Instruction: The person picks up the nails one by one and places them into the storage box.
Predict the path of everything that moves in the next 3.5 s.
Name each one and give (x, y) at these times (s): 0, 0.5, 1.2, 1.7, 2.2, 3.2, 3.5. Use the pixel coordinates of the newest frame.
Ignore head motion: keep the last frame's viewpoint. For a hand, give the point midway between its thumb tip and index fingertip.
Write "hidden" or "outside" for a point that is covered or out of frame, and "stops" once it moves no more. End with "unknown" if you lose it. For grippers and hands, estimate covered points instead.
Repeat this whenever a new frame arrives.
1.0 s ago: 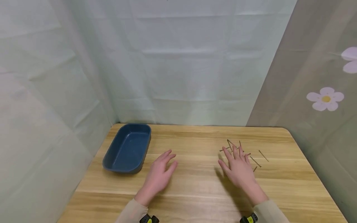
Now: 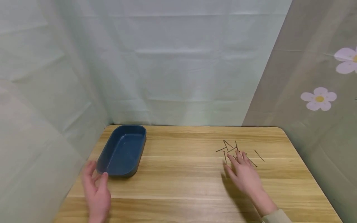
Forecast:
blue plastic storage box: (123, 151) (123, 151) (122, 152) (121, 151) (122, 151) (141, 151) (150, 151)
left hand: (93, 167) (89, 174) (93, 172) (94, 170) (97, 172) (111, 166) (117, 162)
right hand: (221, 160) (226, 163) (228, 165) (226, 166) (225, 167) (220, 168) (218, 169)

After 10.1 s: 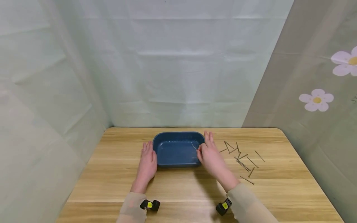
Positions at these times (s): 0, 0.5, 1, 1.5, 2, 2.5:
thin dark metal nail: (195, 147) (180, 150) (168, 158) (166, 159) stops
right hand: (194, 152) (178, 153) (168, 157) (164, 160) stops

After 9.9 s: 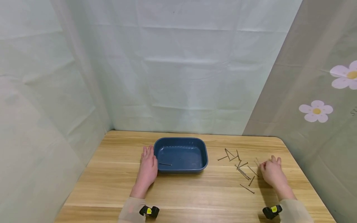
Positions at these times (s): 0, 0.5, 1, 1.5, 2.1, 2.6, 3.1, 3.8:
thin dark metal nail: (259, 163) (249, 159) (228, 156) (213, 156) (201, 156) (195, 156) (190, 156) (177, 161)
right hand: (258, 167) (246, 164) (226, 160) (211, 160) (199, 160) (193, 159) (187, 158) (173, 164)

